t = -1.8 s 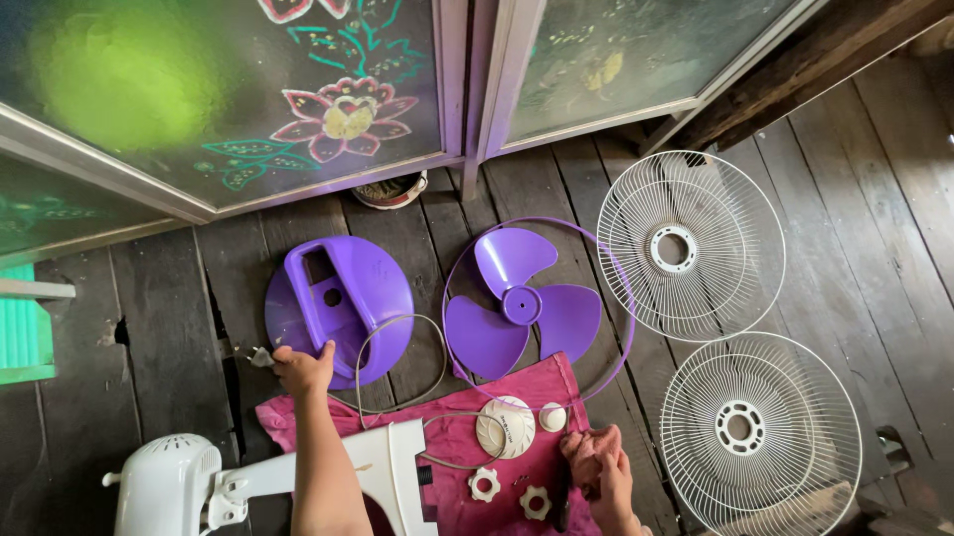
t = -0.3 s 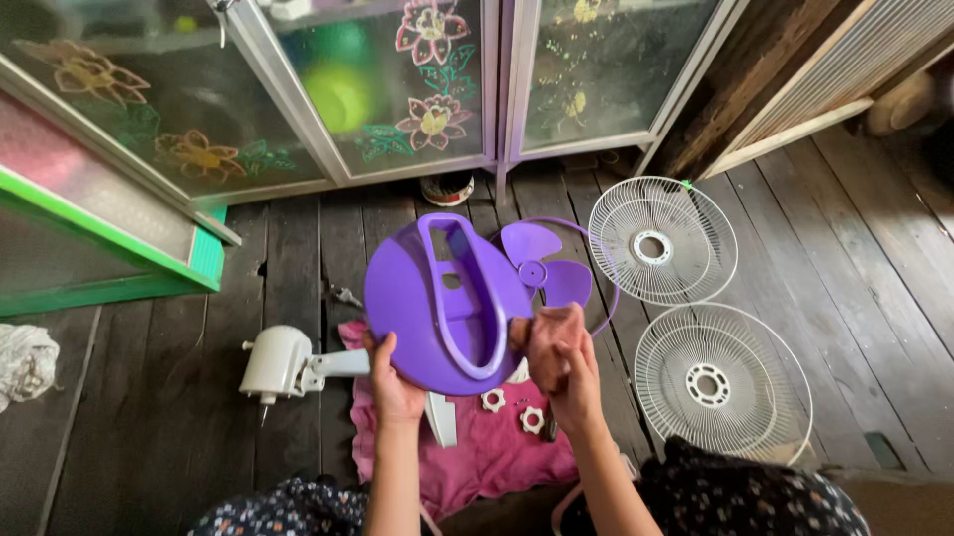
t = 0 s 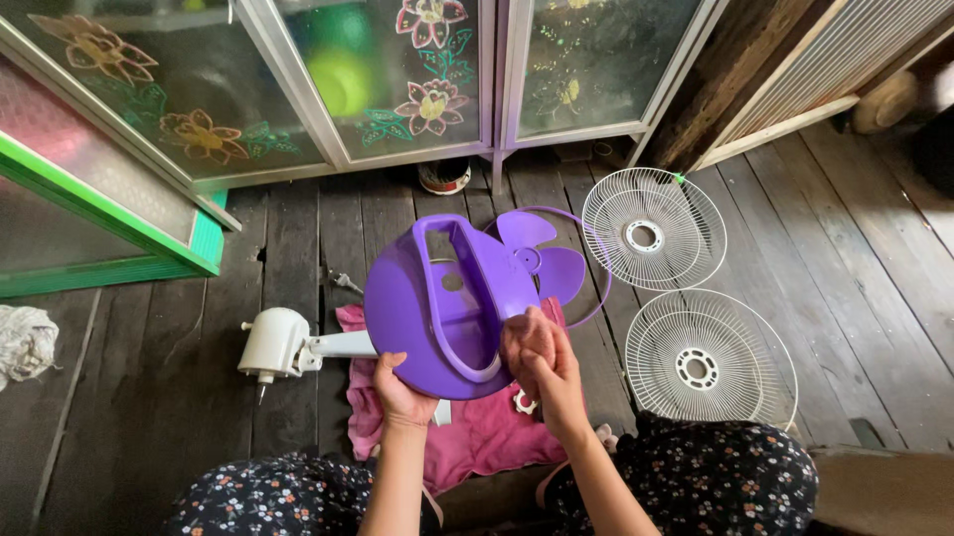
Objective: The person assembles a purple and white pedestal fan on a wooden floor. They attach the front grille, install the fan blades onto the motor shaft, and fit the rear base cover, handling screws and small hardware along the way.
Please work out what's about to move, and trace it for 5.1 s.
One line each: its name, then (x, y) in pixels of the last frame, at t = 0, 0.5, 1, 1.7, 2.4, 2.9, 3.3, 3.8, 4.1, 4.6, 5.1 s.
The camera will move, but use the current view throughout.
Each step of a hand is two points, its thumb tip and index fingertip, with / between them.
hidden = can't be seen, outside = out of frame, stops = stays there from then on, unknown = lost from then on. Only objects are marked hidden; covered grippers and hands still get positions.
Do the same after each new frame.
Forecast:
purple round fan base: (450, 308) (447, 298) (464, 297) (463, 318) (452, 309) (449, 314) (453, 315) (468, 329) (464, 334) (474, 342) (457, 333)
small dusty pink rag: (522, 342) (486, 317) (498, 330) (484, 369) (480, 345) (478, 353) (451, 392) (471, 298) (437, 376) (495, 275) (449, 368)
left hand: (400, 354)/(409, 332) (405, 346)/(406, 330) (435, 347)/(443, 343) (416, 353)/(421, 343) (414, 356)/(420, 357) (407, 354)/(414, 350) (383, 348)/(385, 331) (386, 347)/(387, 325) (381, 350)/(383, 329) (397, 356)/(395, 329) (385, 348)/(385, 325)
right hand: (527, 355)/(530, 321) (502, 341)/(486, 312) (498, 354)/(494, 326) (472, 382)/(471, 381) (479, 358)/(484, 340) (481, 369)/(480, 352) (475, 388)/(466, 372) (468, 329)/(463, 318) (457, 376)/(452, 370) (486, 293)/(489, 287) (457, 399)/(448, 395)

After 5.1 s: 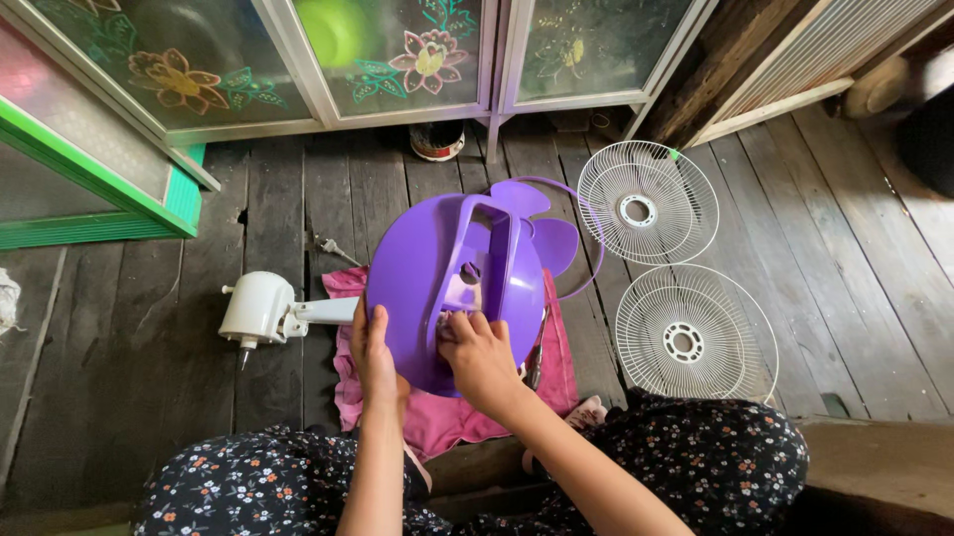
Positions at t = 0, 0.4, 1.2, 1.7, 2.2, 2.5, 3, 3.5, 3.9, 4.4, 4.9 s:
purple round fan base: (455, 292) (460, 292) (491, 304) (518, 317) (523, 347) (538, 348) (530, 356) (524, 346) (482, 303) (480, 286) (470, 285)
small dusty pink rag: (446, 326) (469, 332) hidden hidden (555, 287) (558, 281) (564, 297) (571, 293) (602, 300) hidden hidden
left hand: (380, 305)/(380, 282) (391, 304)/(383, 278) (435, 295)/(381, 257) (469, 309)/(429, 246) (481, 331)/(455, 259) (489, 333)/(459, 263) (487, 338)/(462, 266) (482, 333)/(452, 262) (463, 321)/(426, 240) (479, 310)/(479, 241) (472, 299)/(464, 242)
right hand: (454, 357)/(445, 353) (481, 356)/(479, 349) (570, 289)/(553, 283) (601, 261)/(573, 254) (578, 266)/(549, 263) (579, 285)/(545, 284) (580, 279)/(543, 280) (583, 286)/(543, 287) (639, 288)/(609, 278) (538, 293)/(543, 269) (525, 294)/(525, 270)

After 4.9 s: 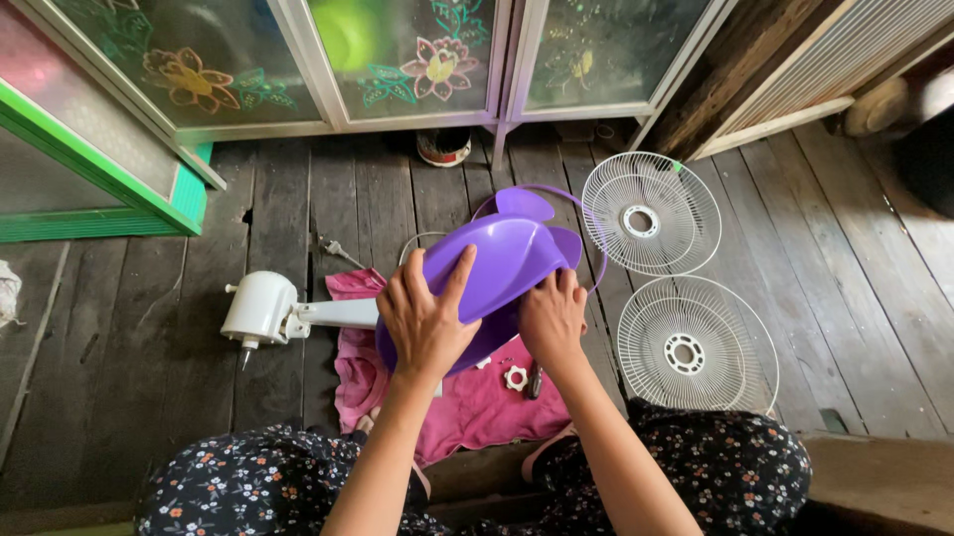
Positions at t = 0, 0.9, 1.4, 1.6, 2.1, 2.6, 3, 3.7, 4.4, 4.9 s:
purple round fan base: (474, 289) (471, 285) (462, 296) (458, 293) (455, 289) (456, 263) (441, 278) (449, 276) (441, 278) (458, 277)
small dusty pink rag: hidden hidden (512, 301) (507, 326) (517, 322) (533, 303) (521, 316) (480, 317) (466, 334) hidden
left hand: (475, 303)/(471, 245) (474, 296)/(458, 241) (453, 307)/(428, 248) (454, 311)/(408, 251) (441, 321)/(357, 282) (387, 320)/(404, 296) (404, 320)/(408, 311) (407, 320)/(413, 316) (396, 320)/(409, 318) (425, 323)/(432, 326)
right hand: (526, 299)/(527, 276) (492, 345)/(493, 313) (521, 310)/(516, 282) (480, 355)/(480, 328) (489, 343)/(535, 304) (508, 316)/(547, 275) (517, 335)/(536, 301) (478, 348)/(473, 319) (467, 356)/(468, 324) (480, 340)/(482, 321)

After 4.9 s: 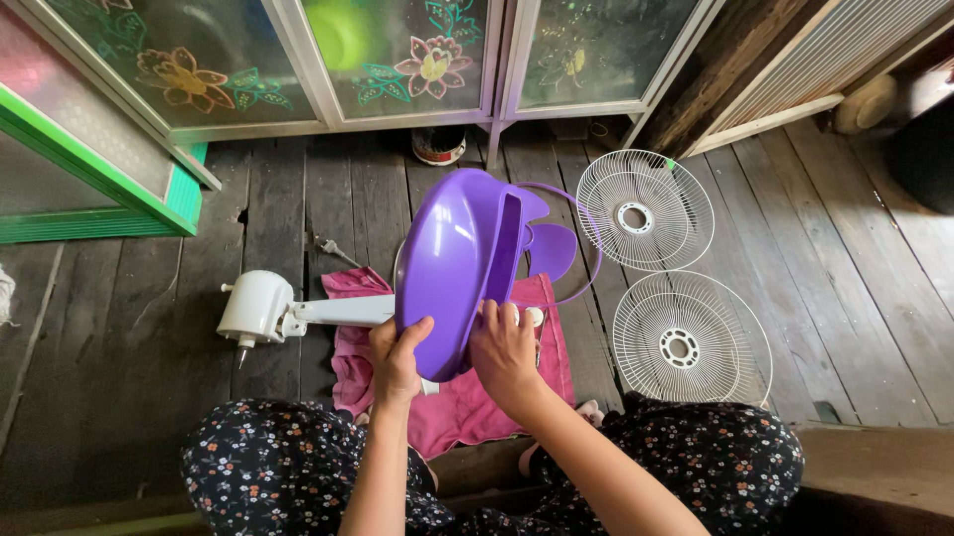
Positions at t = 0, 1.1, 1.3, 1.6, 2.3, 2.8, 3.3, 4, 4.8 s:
purple round fan base: (458, 272) (438, 271) (441, 271) (447, 276) (449, 277) (464, 275) (444, 280) (447, 309) (486, 336)
small dusty pink rag: hidden (452, 337) (466, 329) (440, 335) (434, 368) (440, 365) (434, 393) (507, 351) (571, 316)
left hand: (425, 319)/(432, 321) (356, 324)/(366, 293) (357, 323)/(368, 294) (362, 328)/(376, 301) (361, 332)/(372, 299) (375, 322)/(388, 299) (360, 327)/(373, 303) (380, 344)/(388, 331) (402, 357)/(393, 310)
right hand: (479, 335)/(482, 317) (455, 344)/(461, 310) (478, 333)/(494, 302) (437, 364)/(445, 312) (437, 397)/(439, 341) (438, 384)/(451, 317) (435, 386)/(442, 371) (511, 371)/(499, 344) (554, 273)/(561, 270)

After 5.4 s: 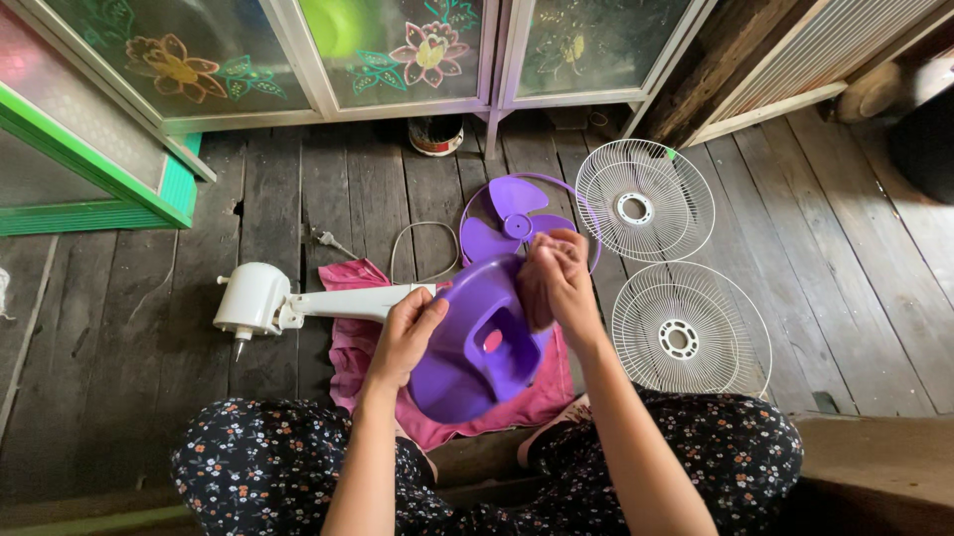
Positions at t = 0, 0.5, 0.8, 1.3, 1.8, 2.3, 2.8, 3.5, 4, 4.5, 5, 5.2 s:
purple round fan base: (477, 339) (470, 332) (487, 310) (424, 261) (444, 285) (438, 296) (477, 325) (458, 314) stops
small dusty pink rag: (540, 283) (482, 287) (527, 262) (483, 316) (433, 330) (537, 298) (469, 287) (462, 282) (460, 284) (475, 291) (458, 292) (469, 296)
left hand: (444, 305)/(432, 322) (469, 311)/(465, 313) (474, 348)/(441, 365) (366, 288)/(374, 304) (368, 294)/(380, 304) (341, 299)/(359, 281) (400, 302)/(415, 301) (396, 311)/(408, 298) (397, 315)/(408, 309) (397, 320)/(414, 314) (398, 318)/(411, 310) (379, 321)/(403, 313)
right hand: (538, 250)/(543, 233) (466, 301)/(484, 270) (534, 226)/(522, 208) (484, 306)/(497, 265) (434, 359)/(427, 333) (548, 292)/(542, 289) (470, 303)/(474, 279) (451, 296)/(458, 284) (453, 306)/(453, 283) (472, 303)/(476, 274) (457, 314)/(456, 284) (469, 306)/(471, 277)

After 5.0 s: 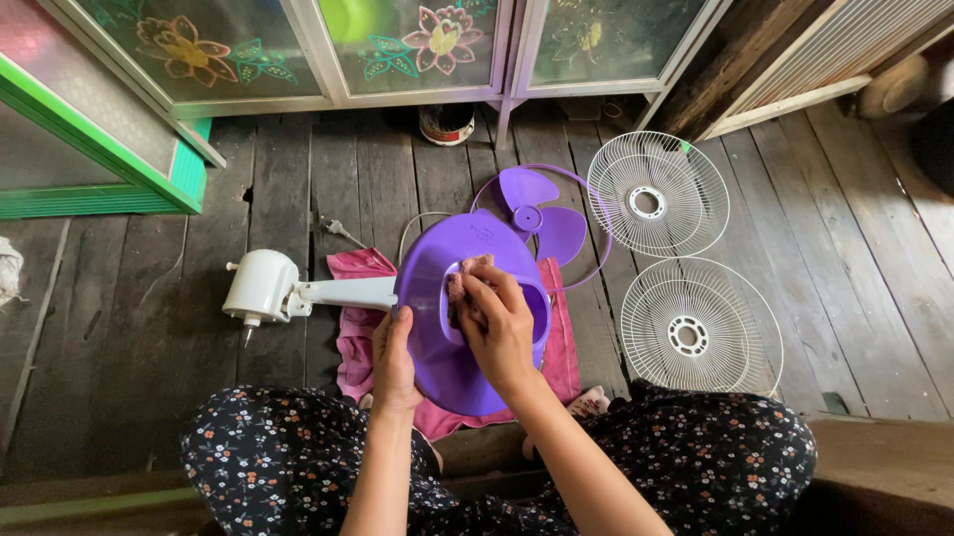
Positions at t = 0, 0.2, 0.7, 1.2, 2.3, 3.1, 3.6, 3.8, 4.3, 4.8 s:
purple round fan base: (471, 313) (466, 310) (449, 301) (460, 309) (487, 321) (472, 319) (459, 302) (447, 302) (452, 318) (450, 309)
small dusty pink rag: (467, 283) (478, 287) (537, 293) (540, 302) (430, 319) (474, 330) (469, 311) (466, 310) (465, 329) (507, 323)
left hand: (406, 308)/(418, 301) (387, 310)/(410, 303) (355, 313)/(382, 301) (340, 315)/(370, 306) (377, 325)/(409, 316) (363, 326)/(398, 305) (372, 319)/(395, 295) (374, 322)/(391, 309) (385, 327)/(397, 321) (359, 326)/(385, 311)
right hand: (465, 305)/(465, 275) (477, 298)/(480, 269) (543, 281)/(549, 274) (559, 277)/(559, 276) (414, 348)/(404, 314) (444, 361)/(461, 349) (458, 335)/(477, 309) (417, 391)/(431, 312) (423, 384)/(445, 336) (482, 377)/(502, 342)

